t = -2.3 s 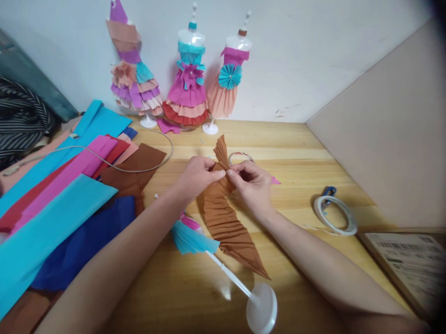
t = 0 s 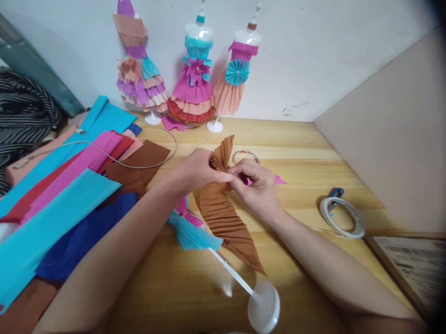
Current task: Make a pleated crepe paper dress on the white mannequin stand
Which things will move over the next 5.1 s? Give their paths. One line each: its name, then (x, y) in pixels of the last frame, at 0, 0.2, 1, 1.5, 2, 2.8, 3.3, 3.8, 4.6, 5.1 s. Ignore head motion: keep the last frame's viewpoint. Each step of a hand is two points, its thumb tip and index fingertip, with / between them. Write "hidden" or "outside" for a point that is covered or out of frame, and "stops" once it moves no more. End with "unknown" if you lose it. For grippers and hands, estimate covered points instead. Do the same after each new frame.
brown pleated crepe paper strip: (220, 208) (221, 206) (221, 207) (221, 206) (221, 207) (221, 191) (218, 189) stops
blue-handled thread snips: (334, 197) (334, 197) (334, 197) (334, 197) (334, 197) (334, 197) (334, 197) (333, 186) hidden hidden
left hand: (232, 178)/(232, 173) (232, 179)/(229, 175) (230, 179)/(228, 177) (231, 179)/(228, 177) (233, 177)/(231, 173) (227, 153)/(218, 151) stops
right hand: (223, 175)/(227, 180) (223, 176)/(227, 182) (225, 178)/(228, 186) (227, 179)/(228, 186) (229, 176)/(230, 182) (225, 180)/(217, 166) (321, 174)/(347, 180) (333, 172)/(330, 174) (306, 201)/(285, 197) (297, 197)/(280, 186)

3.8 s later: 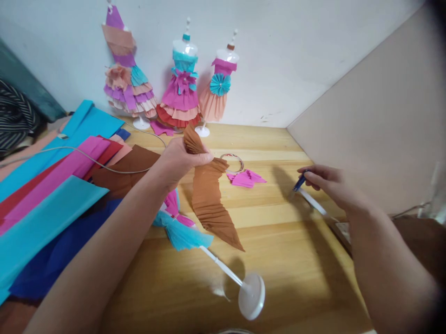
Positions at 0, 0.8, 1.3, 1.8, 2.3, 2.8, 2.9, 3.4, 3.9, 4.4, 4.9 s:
blue-handled thread snips: (300, 182) (277, 187) hidden (257, 173) (254, 180) (283, 158) (277, 153) (246, 170) (240, 170) (242, 167) (238, 167)
white tape roll: (312, 202) (303, 198) stops
left hand: (217, 157)/(208, 155) (214, 155)/(205, 153) (215, 157)/(206, 155) (211, 154)/(203, 152) (210, 151)/(202, 151) (214, 155)/(205, 154) (217, 158)/(208, 156) (224, 170)/(219, 167) (223, 175)/(221, 172) (216, 186)/(228, 167) (219, 183)/(225, 168)
right hand: (302, 171)/(300, 173) (279, 196)/(264, 194) (272, 192)/(259, 184) (258, 182)/(257, 188) (256, 190)/(248, 192) (245, 175)/(250, 174) (241, 166)/(243, 164) (222, 174)/(223, 178) (220, 175)/(234, 185) (222, 173)/(232, 180) (222, 172)/(228, 179)

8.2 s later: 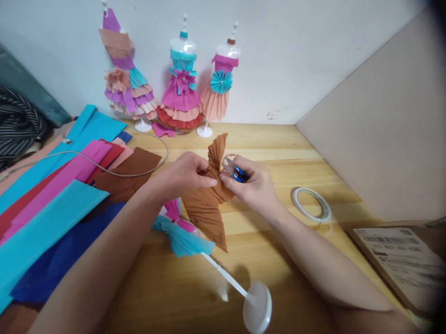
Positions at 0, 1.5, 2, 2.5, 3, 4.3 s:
blue-handled thread snips: (236, 171) (236, 170) (235, 171) (236, 173) (235, 173) (244, 166)

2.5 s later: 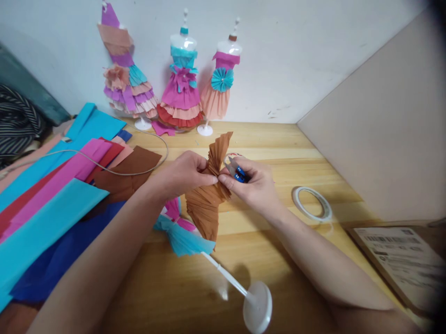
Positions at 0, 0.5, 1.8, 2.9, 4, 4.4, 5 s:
brown pleated crepe paper strip: (208, 191) (208, 190) (210, 186) (207, 174) (210, 173) (209, 171) (207, 169)
blue-handled thread snips: (237, 172) (236, 172) (245, 165) (250, 175) (251, 179) (250, 178) (264, 171)
right hand: (220, 176)/(231, 183) (220, 177)/(231, 184) (226, 172)/(235, 175) (249, 172)/(273, 187) (246, 173)/(236, 188) (247, 172)/(237, 188) (262, 168)/(279, 190)

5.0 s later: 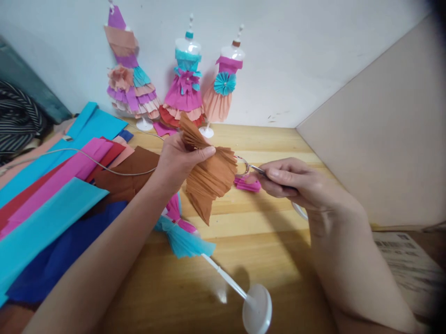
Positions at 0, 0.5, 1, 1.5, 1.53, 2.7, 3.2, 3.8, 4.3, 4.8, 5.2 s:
blue-handled thread snips: (266, 173) (249, 179) (255, 184) (250, 184) (250, 184) (244, 182) (243, 184) (244, 184) (253, 184) (244, 177) (246, 177)
left hand: (216, 152)/(210, 146) (217, 152)/(210, 146) (221, 152)/(213, 149) (223, 154)/(213, 154) (223, 155)/(213, 154) (221, 154)/(213, 153) (220, 154)/(214, 151) (220, 154)/(212, 152) (217, 150)/(211, 146) (220, 151)/(213, 149) (219, 151)/(213, 150)
right hand: (265, 170)/(281, 192) (245, 179)/(244, 193) (250, 179)/(243, 194) (242, 176)/(235, 192) (241, 175)/(235, 192) (238, 172)/(253, 194) (237, 174)/(251, 192) (236, 176)/(248, 191) (255, 181)/(239, 186) (247, 177)/(238, 183) (243, 176)/(241, 185)

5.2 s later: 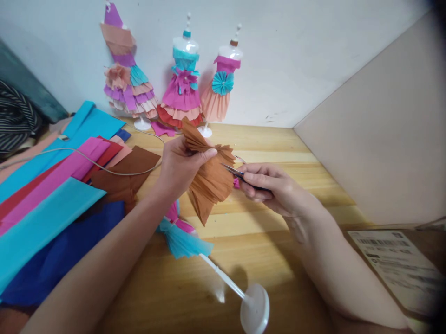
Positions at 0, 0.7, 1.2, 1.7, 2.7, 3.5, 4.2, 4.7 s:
brown pleated crepe paper strip: (208, 173) (211, 174) (210, 173) (211, 173) (210, 172) (219, 184) (206, 189) (215, 194)
blue-handled thread snips: (243, 176) (238, 179) (240, 180) (238, 181) (254, 175) (252, 170) (240, 186) (230, 199)
left hand: (217, 151)/(211, 150) (220, 154)/(214, 153) (220, 153)/(214, 152) (221, 153)/(214, 151) (218, 151)/(211, 149) (239, 176)/(237, 173) (220, 148)/(221, 140) (223, 184)/(213, 194)
right hand: (241, 175)/(238, 184) (235, 173)/(248, 189) (237, 173)/(249, 187) (235, 175)/(246, 187) (261, 183)/(258, 185) (234, 179)/(240, 185) (238, 181)/(235, 188) (231, 183)/(228, 189)

